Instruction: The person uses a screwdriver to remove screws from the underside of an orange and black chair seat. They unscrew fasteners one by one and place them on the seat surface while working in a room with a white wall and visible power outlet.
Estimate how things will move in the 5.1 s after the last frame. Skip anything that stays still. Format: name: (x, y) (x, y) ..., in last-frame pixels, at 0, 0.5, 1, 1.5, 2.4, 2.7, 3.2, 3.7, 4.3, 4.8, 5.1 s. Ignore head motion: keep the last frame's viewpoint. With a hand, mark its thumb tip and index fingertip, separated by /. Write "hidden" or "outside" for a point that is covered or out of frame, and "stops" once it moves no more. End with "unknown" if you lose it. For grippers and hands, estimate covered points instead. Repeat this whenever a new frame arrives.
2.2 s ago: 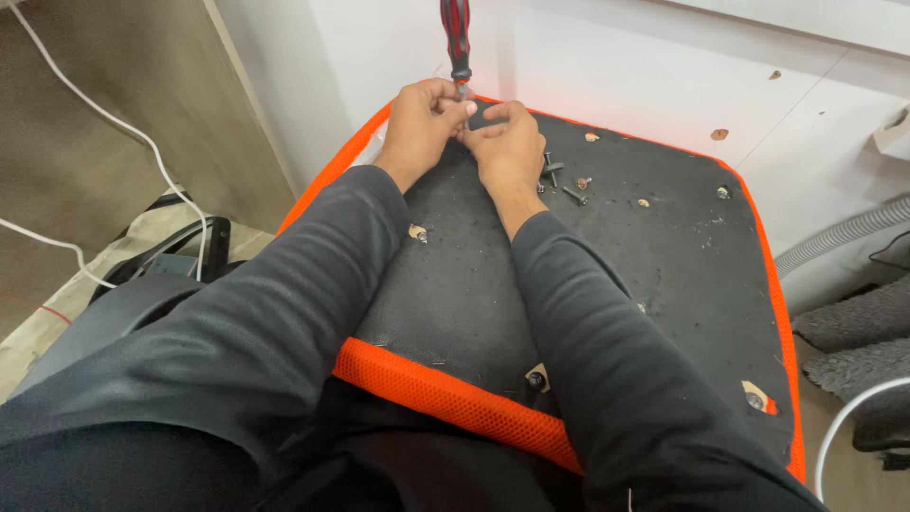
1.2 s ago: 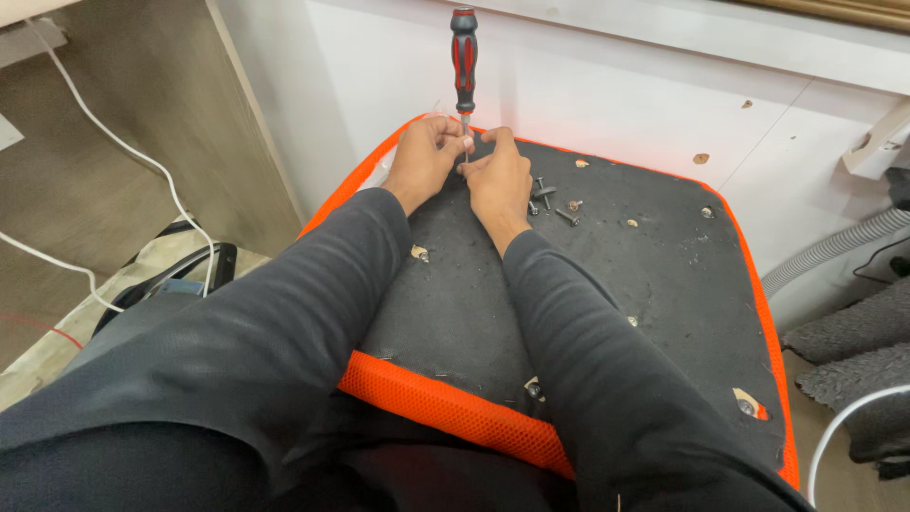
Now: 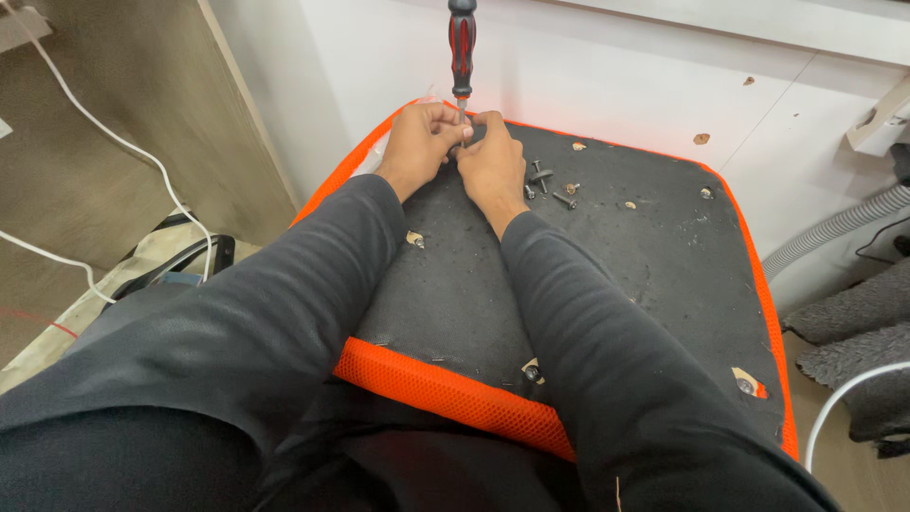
right hand: (455, 151)/(476, 125) (456, 151)/(475, 127) (455, 148)/(473, 131) (463, 146)/(475, 128) (465, 149)/(479, 122) (491, 144)/(496, 112) (464, 152)/(481, 123) (457, 147)/(474, 132) (457, 156)/(478, 123) (456, 156)/(477, 123) (452, 154)/(485, 118)

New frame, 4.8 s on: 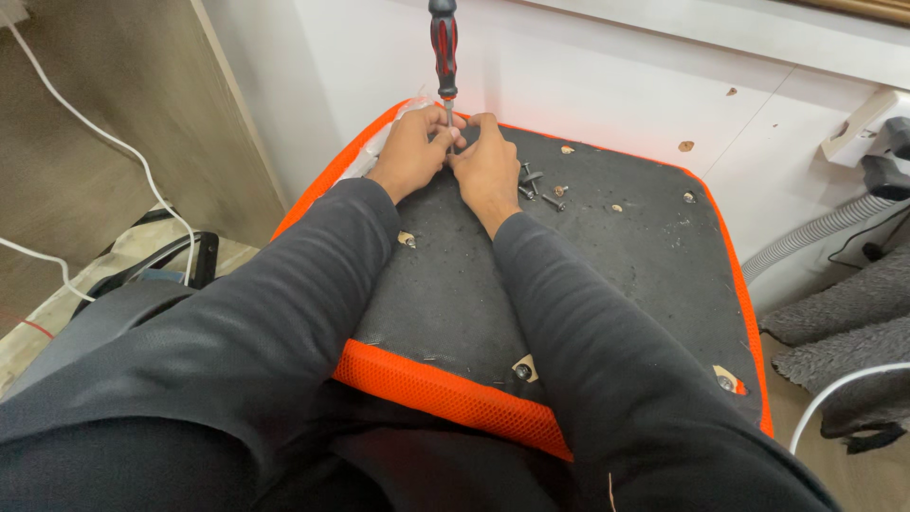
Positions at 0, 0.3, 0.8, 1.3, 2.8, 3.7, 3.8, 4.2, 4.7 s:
left hand: (449, 135)/(457, 131) (460, 134)/(458, 137) (464, 137)/(452, 138) (458, 136)/(465, 127) (466, 139)/(447, 135) (451, 139)/(444, 145) (451, 136)/(444, 141) (461, 145)/(455, 140) (447, 147)/(450, 147)
right hand: (450, 158)/(471, 126) (446, 156)/(478, 121) (450, 156)/(476, 123) (450, 158)/(468, 129) (482, 152)/(483, 112) (445, 129)/(459, 107) (443, 128)/(461, 104) (444, 122)/(467, 109) (446, 122)/(463, 116)

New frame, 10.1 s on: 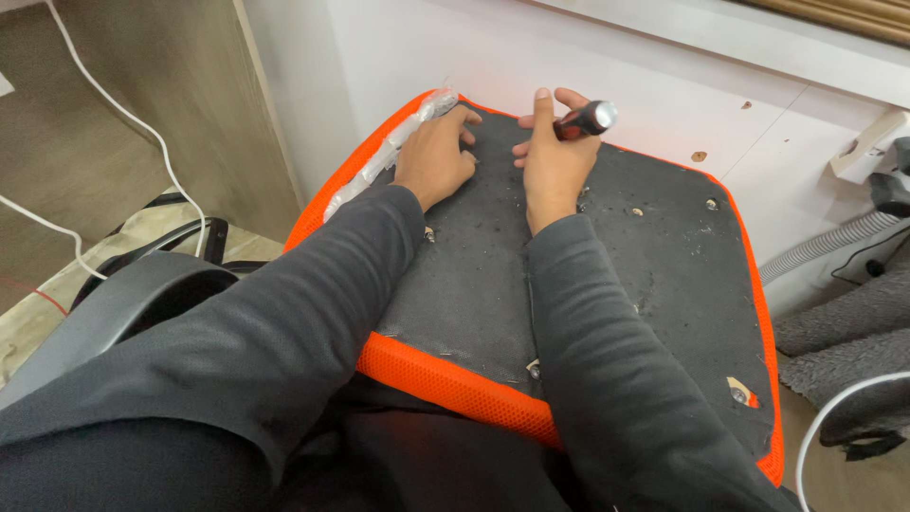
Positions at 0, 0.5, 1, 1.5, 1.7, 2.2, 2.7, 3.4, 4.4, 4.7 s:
red and black screwdriver: (567, 128) (567, 138) (550, 141) (550, 140) (551, 140) (540, 139) (538, 136) (524, 94) (488, 69) (483, 68)
left hand: (466, 160)/(471, 125) (465, 160)/(473, 126) (455, 158)/(472, 127) (454, 160)/(471, 122) (455, 161)/(470, 123) (456, 158)/(470, 136) (465, 163)/(473, 148) (481, 149)/(479, 146) (479, 139)/(473, 136) (477, 138)/(474, 134)
right hand: (543, 93)/(556, 92) (570, 91)/(547, 109) (547, 95)/(523, 119) (545, 97)/(524, 121) (550, 96)/(522, 123) (530, 95)/(511, 120) (526, 91)/(509, 119) (489, 112)/(521, 83) (504, 127)/(490, 118) (501, 128)/(486, 119)

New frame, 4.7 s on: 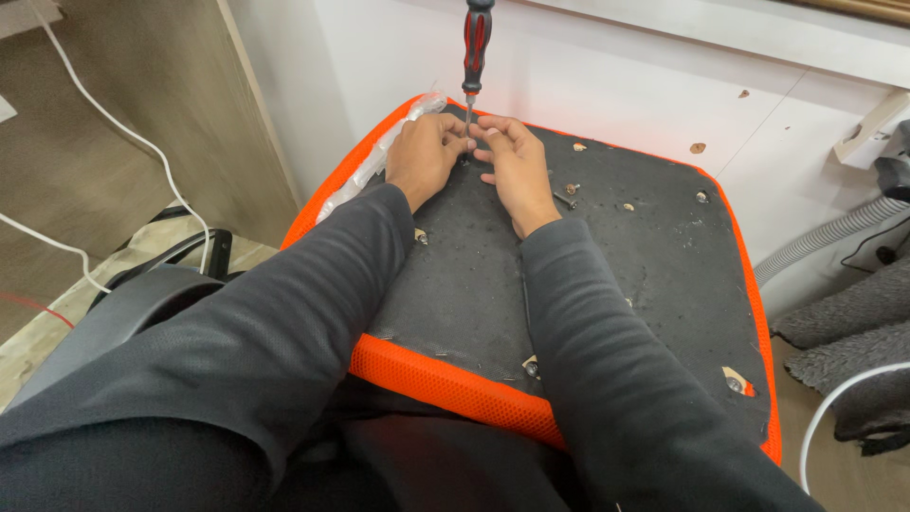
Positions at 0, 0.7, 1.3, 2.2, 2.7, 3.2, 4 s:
right hand: (492, 131)/(478, 123) (461, 132)/(472, 123) (463, 130)/(467, 129) (468, 127)/(475, 117) (468, 125)/(472, 118) (466, 127)/(474, 117) (458, 125)/(473, 114)

